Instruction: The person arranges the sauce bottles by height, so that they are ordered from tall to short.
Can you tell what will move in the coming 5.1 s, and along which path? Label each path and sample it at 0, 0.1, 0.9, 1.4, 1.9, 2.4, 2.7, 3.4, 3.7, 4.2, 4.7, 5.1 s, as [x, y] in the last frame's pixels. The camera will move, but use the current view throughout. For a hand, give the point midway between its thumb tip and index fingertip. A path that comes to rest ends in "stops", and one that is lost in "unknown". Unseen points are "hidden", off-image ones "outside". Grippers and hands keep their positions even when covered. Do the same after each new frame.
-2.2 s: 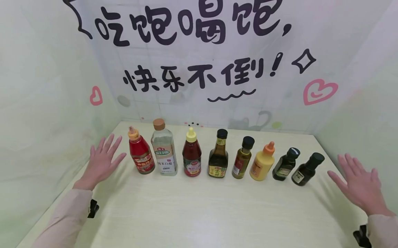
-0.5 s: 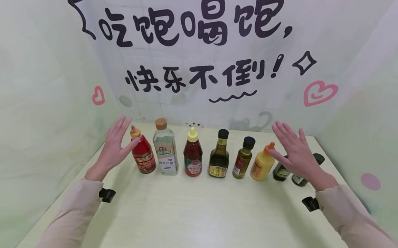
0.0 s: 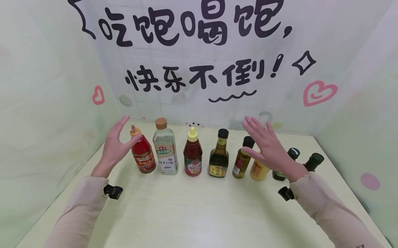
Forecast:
left hand: [134, 124] [133, 124] [135, 124] [140, 129] [140, 130] stops
right hand: [243, 136] [238, 135] [196, 129] [176, 122] [162, 120] [159, 123] stops

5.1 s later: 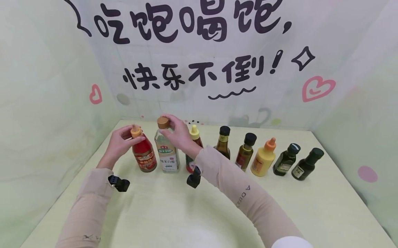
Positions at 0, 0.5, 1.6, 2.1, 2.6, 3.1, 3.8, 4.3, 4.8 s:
clear white vinegar bottle with brown cap: [167, 146] [165, 139] [161, 127] [160, 127] stops
right hand: [160, 122] [159, 114] [155, 103] [153, 103] [150, 105] [150, 104] [151, 103] [152, 98] [157, 97]

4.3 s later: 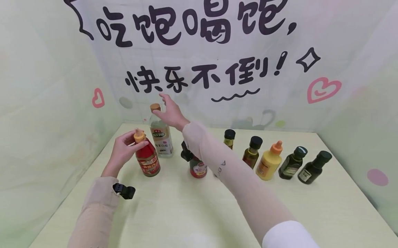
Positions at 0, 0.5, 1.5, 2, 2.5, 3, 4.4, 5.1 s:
red ketchup bottle with orange cap: [147, 155] [147, 155] [147, 155] [147, 155] [147, 155] [147, 155] [173, 145] [184, 138]
dark bottle with black cap and yellow label: [228, 141] [228, 141] [228, 141] [228, 141] [230, 157] stops
left hand: [144, 136] [144, 136] [144, 135] [143, 135] [143, 135] [144, 135] [170, 123] [186, 117]
right hand: [156, 101] [160, 100] [220, 116] [226, 128] [226, 133] stops

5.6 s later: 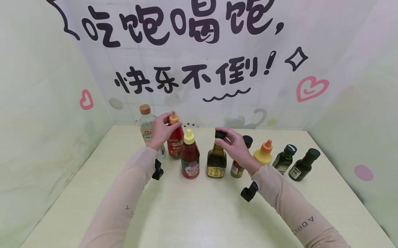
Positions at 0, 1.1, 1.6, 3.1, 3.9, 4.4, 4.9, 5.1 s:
left hand: [178, 116] [176, 118] [177, 118] [179, 119] [176, 119] [189, 132] [194, 138] [194, 138]

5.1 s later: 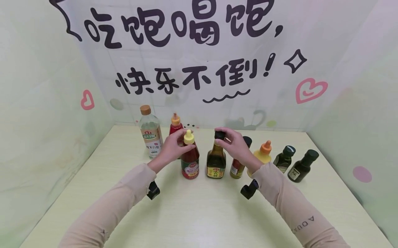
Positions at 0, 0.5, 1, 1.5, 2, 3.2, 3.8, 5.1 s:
dark red sauce bottle with yellow cap: [190, 157] [190, 157] [191, 158] [193, 147] [196, 141] [200, 137] stops
left hand: [194, 139] [194, 138] [195, 140] [198, 129] [202, 123] stops

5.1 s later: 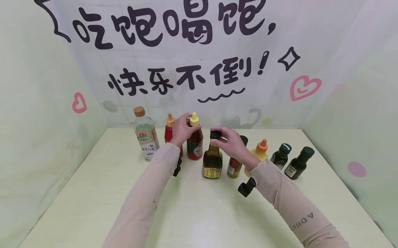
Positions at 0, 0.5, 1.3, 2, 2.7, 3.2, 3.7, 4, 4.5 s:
dark bottle with black cap and yellow label: [213, 158] [213, 156] [214, 141] stops
left hand: [198, 121] [198, 121] [198, 120] [197, 120] [196, 121] [195, 123] [195, 128] [201, 132] [223, 141]
right hand: [212, 135] [213, 133] [214, 117] [215, 116] [216, 116] [217, 116] [223, 115] [231, 116] [243, 120]

